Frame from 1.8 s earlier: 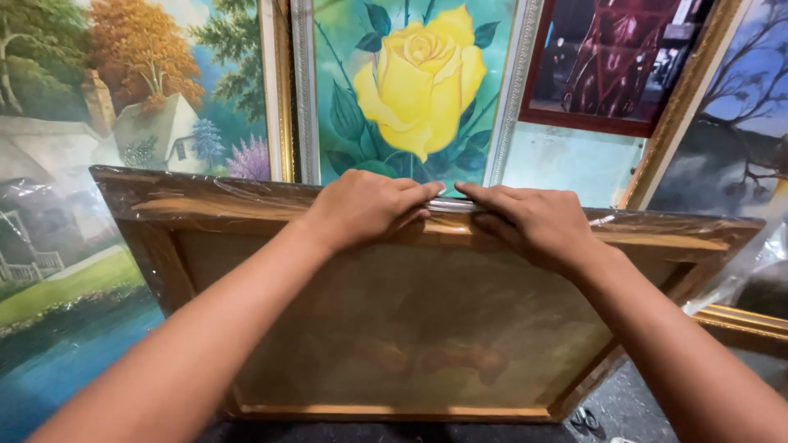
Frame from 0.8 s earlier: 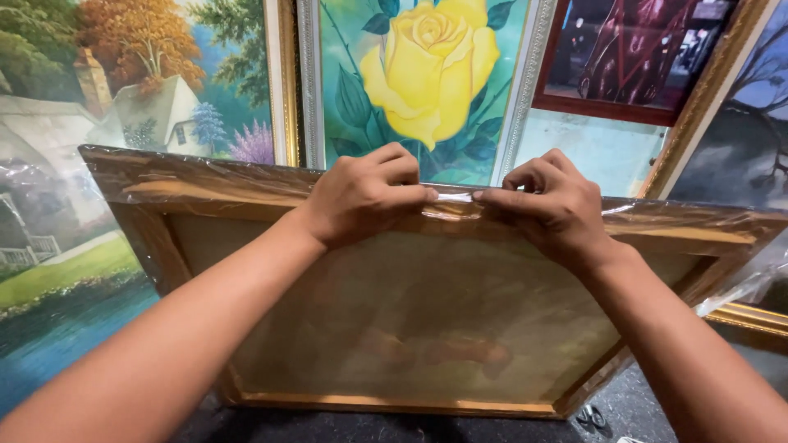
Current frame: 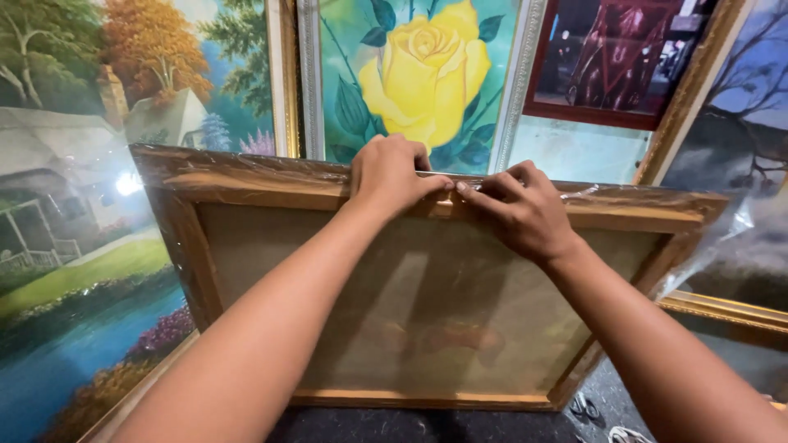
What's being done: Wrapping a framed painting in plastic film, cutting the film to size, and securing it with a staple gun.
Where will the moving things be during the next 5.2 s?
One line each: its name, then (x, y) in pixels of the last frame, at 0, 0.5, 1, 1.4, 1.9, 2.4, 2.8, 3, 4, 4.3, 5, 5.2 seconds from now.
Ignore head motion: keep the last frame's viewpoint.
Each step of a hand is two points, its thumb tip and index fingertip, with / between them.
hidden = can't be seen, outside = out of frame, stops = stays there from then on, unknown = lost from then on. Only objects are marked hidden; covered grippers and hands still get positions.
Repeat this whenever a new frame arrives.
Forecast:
framed bird painting in plastic film: (419, 302) (413, 294) (412, 295) (412, 295) (411, 296) (411, 307) (409, 312) (417, 305) (426, 310) (425, 263) (410, 384) (396, 407)
metal staple gun with yellow handle: hidden hidden outside outside (567, 290) (495, 206) (494, 215) (494, 214) (516, 277) (511, 275) outside outside
right hand: (473, 198)/(459, 189) (513, 317)/(514, 294) outside outside (563, 312)/(572, 320) (479, 215)/(516, 213) (488, 230)/(517, 218) (480, 228)/(511, 230) (495, 259)/(500, 249) (492, 262)/(502, 244) outside outside

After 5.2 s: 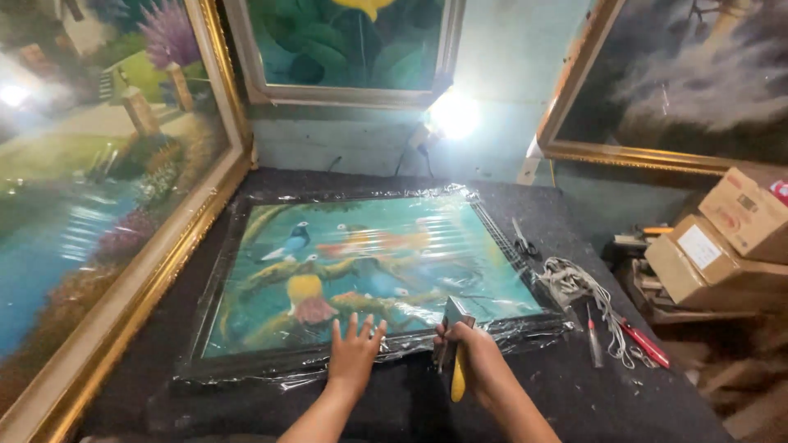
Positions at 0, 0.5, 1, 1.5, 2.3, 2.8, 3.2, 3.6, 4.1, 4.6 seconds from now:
metal staple gun with yellow handle: (454, 342) (487, 365) (539, 384) (559, 385) (514, 384) (538, 351) (548, 343) (536, 355) (549, 364) (543, 353)
small strip of staples: hidden hidden hidden hidden hidden (582, 338) (550, 362) (547, 372) (555, 380) (564, 389)
left hand: (363, 352)/(382, 323) (490, 344)/(483, 363) (535, 401)/(540, 387) (548, 403)/(547, 394) (510, 407)/(510, 398) (544, 372)/(542, 371) (557, 360)/(551, 357) (540, 364)/(536, 362) (547, 379)/(549, 377) (545, 364)/(524, 350)
right hand: (448, 333)/(438, 328) (491, 393)/(487, 343) (577, 368)/(571, 381) (639, 354)/(629, 369) (628, 330)/(614, 322) (588, 345)/(581, 334) (558, 369)/(552, 361) (555, 380)/(550, 371) (555, 390)/(553, 386) (569, 394)/(576, 392)

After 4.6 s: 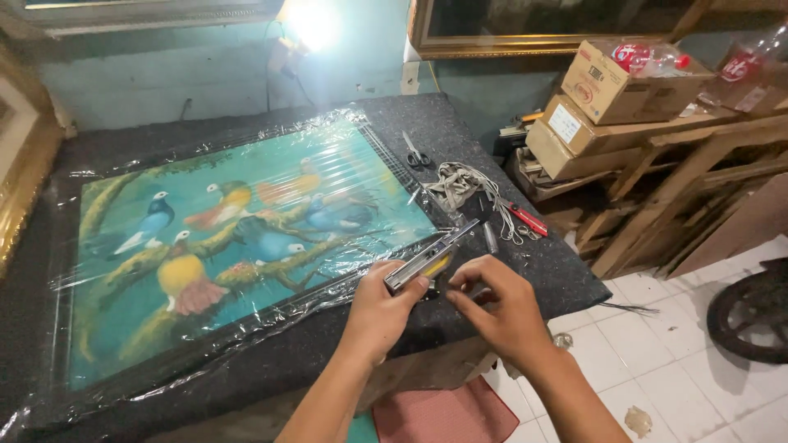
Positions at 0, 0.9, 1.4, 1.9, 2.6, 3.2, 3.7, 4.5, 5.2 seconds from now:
metal staple gun with yellow handle: (425, 262) (440, 264) (450, 267) (455, 268) (461, 264) (472, 255) (451, 250) (421, 272) (346, 310)
small strip of staples: (445, 290) hidden hidden hidden (465, 284) (491, 274) (479, 253) (459, 216) hidden
left hand: (425, 273)/(409, 264) (442, 279)/(439, 278) (449, 284)/(442, 281) (459, 283)/(453, 285) (470, 278)/(462, 277) (482, 264)/(474, 275) (460, 252)/(440, 256) (419, 285)/(414, 279) (356, 318)/(350, 311)
right hand: (450, 294)/(455, 290) (452, 286)/(447, 273) (460, 293)/(458, 286) (477, 283)/(476, 280) (469, 294)/(470, 276) (492, 281)/(494, 273) (542, 265)/(540, 255) (460, 217)/(464, 211) (370, 298)/(359, 282)

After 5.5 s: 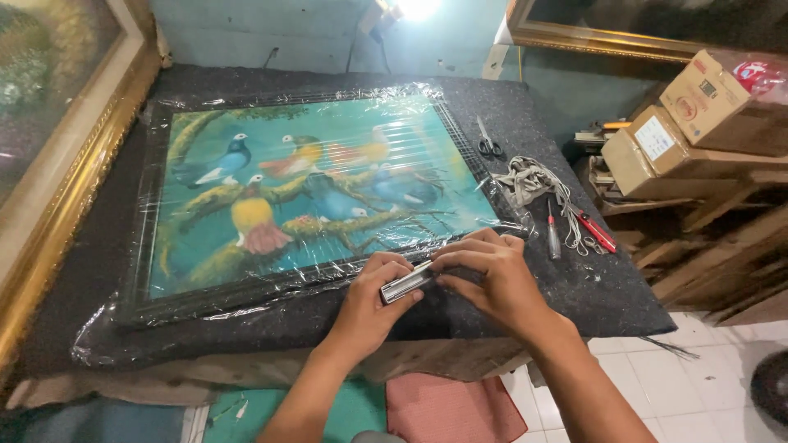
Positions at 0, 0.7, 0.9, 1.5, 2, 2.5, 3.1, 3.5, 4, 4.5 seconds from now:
metal staple gun with yellow handle: (411, 282) (413, 277) (413, 275) (418, 275) (420, 274) (423, 267) (430, 269) stops
left hand: (421, 294)/(411, 285) (425, 292)/(415, 279) (423, 288)/(412, 277) (427, 289)/(417, 278) (429, 286)/(419, 274) (431, 281)/(421, 270) (438, 282)/(427, 271) stops
right hand: (435, 278)/(432, 266) (442, 272)/(435, 257) (450, 271)/(440, 262) (447, 268)/(435, 257) (452, 268)/(450, 262) (455, 272)/(445, 261) (460, 262)/(454, 258) (461, 260)/(458, 254) (464, 258)/(462, 253) (462, 261)/(460, 262)

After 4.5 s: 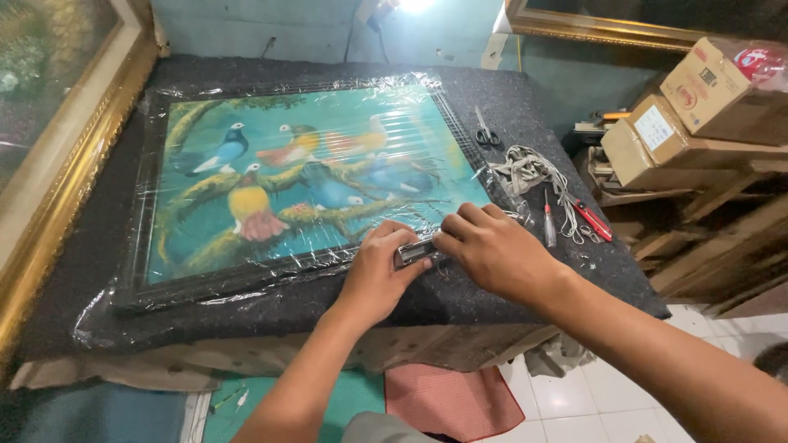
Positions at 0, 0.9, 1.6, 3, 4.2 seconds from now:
framed bird painting in plastic film: (307, 182) (307, 182) (307, 182) (307, 182) (323, 176)
metal staple gun with yellow handle: (420, 251) (418, 248) (418, 233) (516, 266) (535, 266)
left hand: (428, 264)/(417, 254) (427, 260)/(415, 250) (421, 253)/(411, 242) (507, 272)/(507, 259) (319, 271)/(320, 281)
right hand: (449, 243)/(448, 245) (444, 238)/(447, 237) (462, 215)/(449, 207) (583, 252)/(544, 280) (394, 256)/(382, 274)

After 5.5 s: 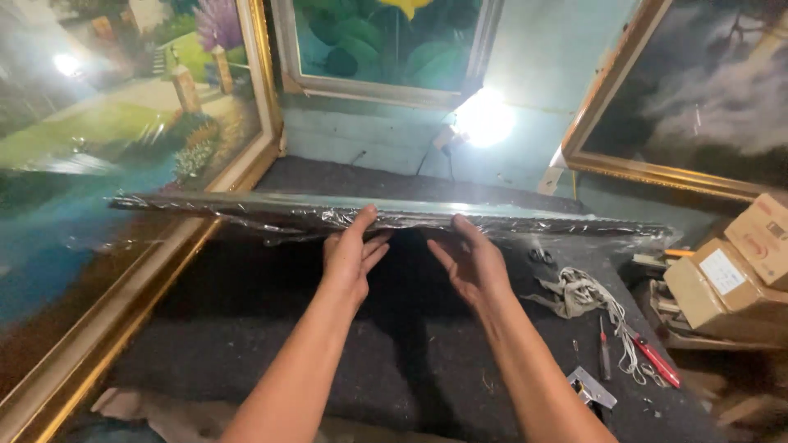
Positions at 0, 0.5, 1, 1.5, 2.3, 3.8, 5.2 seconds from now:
framed bird painting in plastic film: (388, 219) (399, 161) (389, 147) (393, 144) (388, 137) (388, 131) (385, 129)
left hand: (378, 208)/(364, 220) (394, 82)/(358, 133) (376, 32)/(343, 95) (383, 70)/(385, 28) (381, 50)/(390, 45) (390, 47)/(391, 36) (417, 18)/(392, 19)
right hand: (456, 209)/(452, 216) (466, 127)/(466, 150) (448, 52)/(437, 45) (443, 48)/(433, 34) (452, 58)/(442, 49) (445, 43)/(431, 35) (435, 37)/(434, 34)

